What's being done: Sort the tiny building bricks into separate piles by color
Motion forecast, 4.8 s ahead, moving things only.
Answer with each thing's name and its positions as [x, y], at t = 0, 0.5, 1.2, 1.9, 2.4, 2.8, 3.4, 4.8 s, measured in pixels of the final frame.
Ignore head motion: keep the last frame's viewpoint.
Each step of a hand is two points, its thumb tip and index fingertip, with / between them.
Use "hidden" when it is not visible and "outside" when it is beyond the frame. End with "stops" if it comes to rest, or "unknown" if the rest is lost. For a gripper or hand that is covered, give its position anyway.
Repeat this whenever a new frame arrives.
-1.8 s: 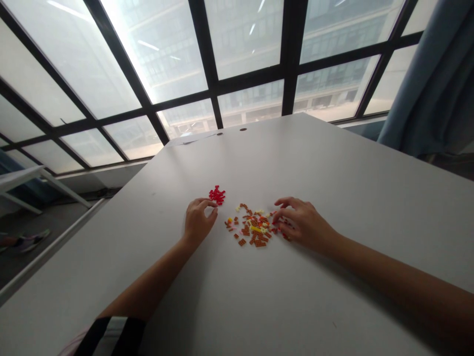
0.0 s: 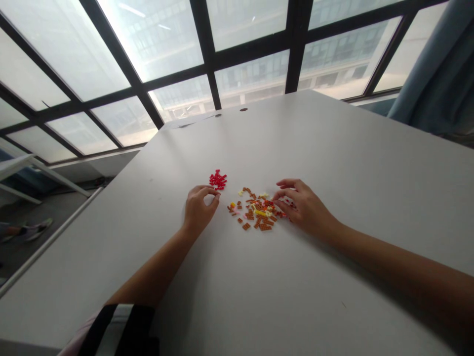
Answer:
tiny red brick: [273, 202] [272, 200] [258, 213] [213, 189] hidden hidden hidden hidden
left hand: [215, 195]/[218, 196] [222, 197]/[224, 197] [255, 214]/[255, 214] [210, 191]/[211, 188] [215, 194]/[217, 191] [217, 196]/[219, 193] stops
right hand: [276, 201]/[273, 203] [273, 199]/[271, 200] [263, 212]/[261, 211] [270, 207]/[268, 207] [288, 209]/[283, 209] [282, 205]/[280, 205] [289, 199]/[288, 200] [287, 210]/[289, 212]

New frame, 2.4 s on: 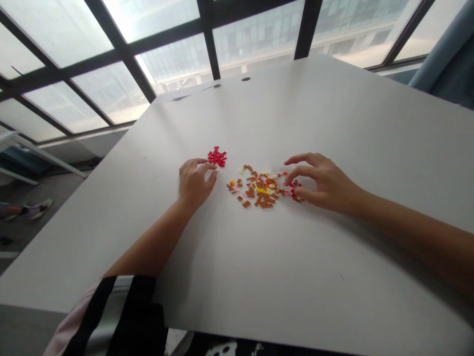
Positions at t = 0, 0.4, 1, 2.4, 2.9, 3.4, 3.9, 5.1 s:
tiny red brick: hidden hidden [291, 183] [291, 185] [280, 188] [263, 193] [232, 173] hidden
left hand: [213, 171]/[216, 169] [216, 173]/[218, 170] [216, 174]/[218, 171] [216, 174]/[218, 170] [225, 174]/[227, 173] [258, 192]/[258, 193] [227, 174]/[227, 175] [213, 170]/[216, 165]
right hand: [293, 186]/[287, 186] [286, 182]/[284, 182] [294, 175]/[293, 177] [292, 186]/[294, 189] [283, 183]/[283, 187] [266, 192]/[264, 193] [280, 182]/[275, 183] [292, 187]/[289, 191]

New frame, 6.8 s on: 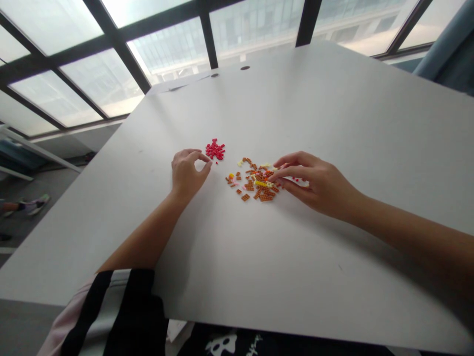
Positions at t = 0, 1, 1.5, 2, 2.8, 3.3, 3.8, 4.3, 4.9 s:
tiny red brick: hidden [294, 188] [293, 185] [279, 182] [263, 188] [218, 162] hidden hidden hidden
left hand: [209, 162]/[209, 162] [213, 166]/[215, 161] [215, 167]/[215, 161] [225, 167]/[224, 171] [261, 187]/[258, 189] [215, 162]/[215, 163] [209, 163]/[212, 161] [213, 165]/[214, 163] [218, 167]/[219, 165]
right hand: [278, 180]/[270, 183] [292, 182]/[293, 186] [293, 183]/[293, 187] [281, 181]/[283, 185] [266, 187]/[266, 190] [278, 175]/[272, 173] [292, 166]/[286, 165] [295, 167]/[290, 168] [283, 180]/[276, 182]

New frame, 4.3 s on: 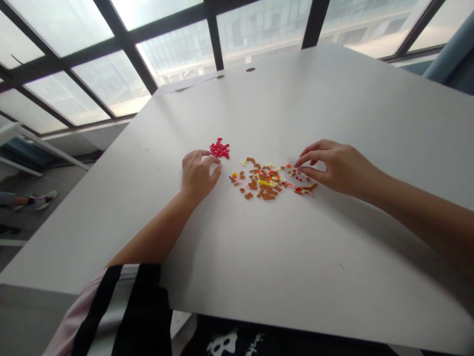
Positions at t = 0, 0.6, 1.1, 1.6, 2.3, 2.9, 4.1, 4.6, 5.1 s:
tiny red brick: hidden [281, 181] [280, 180] [279, 179] [261, 185] [218, 155] hidden hidden hidden
tiny red brick: hidden hidden hidden hidden hidden hidden [294, 171] [294, 168] [265, 185]
left hand: [217, 165]/[219, 163] [223, 166]/[223, 164] [223, 167]/[225, 165] [229, 167]/[231, 168] [262, 183]/[257, 183] [212, 156]/[215, 149] [222, 164]/[223, 165] [226, 166]/[228, 167] [261, 188]/[257, 182]
right hand: [299, 168]/[294, 169] [287, 181]/[280, 183] [285, 180]/[280, 182] [281, 179]/[277, 179] [267, 184]/[260, 185] [290, 168]/[281, 169] [297, 170]/[292, 170] [295, 168]/[295, 168] [267, 182]/[264, 184]

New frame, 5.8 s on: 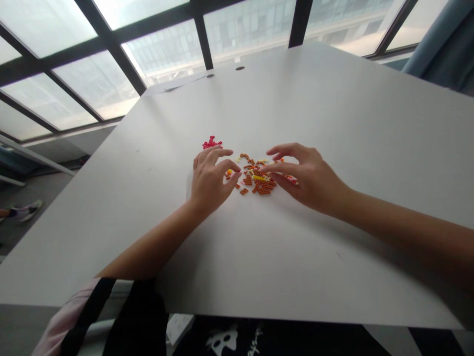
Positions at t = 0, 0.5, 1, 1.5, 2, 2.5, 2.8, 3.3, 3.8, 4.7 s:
tiny red brick: [241, 172] [214, 160] hidden hidden hidden hidden hidden hidden hidden hidden
tiny red brick: hidden hidden [290, 177] [282, 177] [264, 183] [256, 180] [249, 177] [214, 162] hidden hidden
left hand: [236, 170]/[236, 172] [205, 157]/[208, 147] [209, 161]/[211, 161] [216, 162]/[217, 163] [259, 186]/[251, 182] [254, 179]/[250, 179] [242, 173]/[243, 175] [209, 161]/[211, 160] [218, 164]/[222, 162] [212, 162]/[215, 156]
right hand: [271, 174]/[260, 175] [291, 169]/[283, 171] [295, 175]/[290, 179] [285, 174]/[283, 178] [262, 181]/[266, 186] [261, 179]/[256, 186] [270, 170]/[263, 176] [288, 175]/[284, 179] [282, 174]/[286, 178] [276, 175]/[278, 180]

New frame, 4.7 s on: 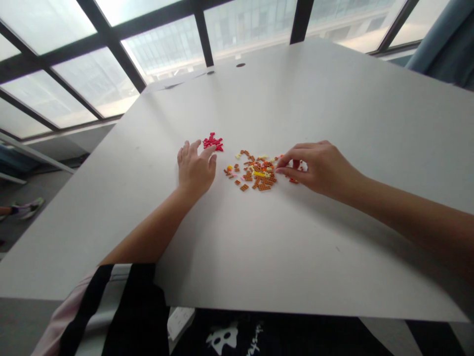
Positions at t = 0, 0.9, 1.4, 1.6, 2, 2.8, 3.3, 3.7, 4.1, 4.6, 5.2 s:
tiny red brick: [276, 170] [272, 175] [272, 175] [272, 175] [265, 173] [243, 163] [207, 150] hidden hidden hidden hidden
tiny red brick: hidden hidden hidden hidden hidden hidden [290, 180] [290, 178] [286, 177] [262, 173] [248, 165]
left hand: [212, 156]/[215, 151] [213, 162]/[226, 161] [207, 159]/[215, 151] [209, 156]/[216, 148] [253, 175]/[250, 171] [239, 160]/[240, 163] [202, 153]/[208, 150] [205, 156]/[212, 154] [206, 156]/[213, 154] [260, 174]/[255, 172] [243, 164]/[241, 165]
right hand: [276, 168]/[278, 173] [275, 174]/[274, 177] [276, 174]/[274, 178] [274, 173]/[273, 178] [267, 170]/[265, 175] [269, 166]/[259, 170] [286, 169]/[288, 171] [289, 177]/[288, 179] [285, 175]/[288, 179] [260, 169]/[262, 175] [264, 168]/[250, 167]

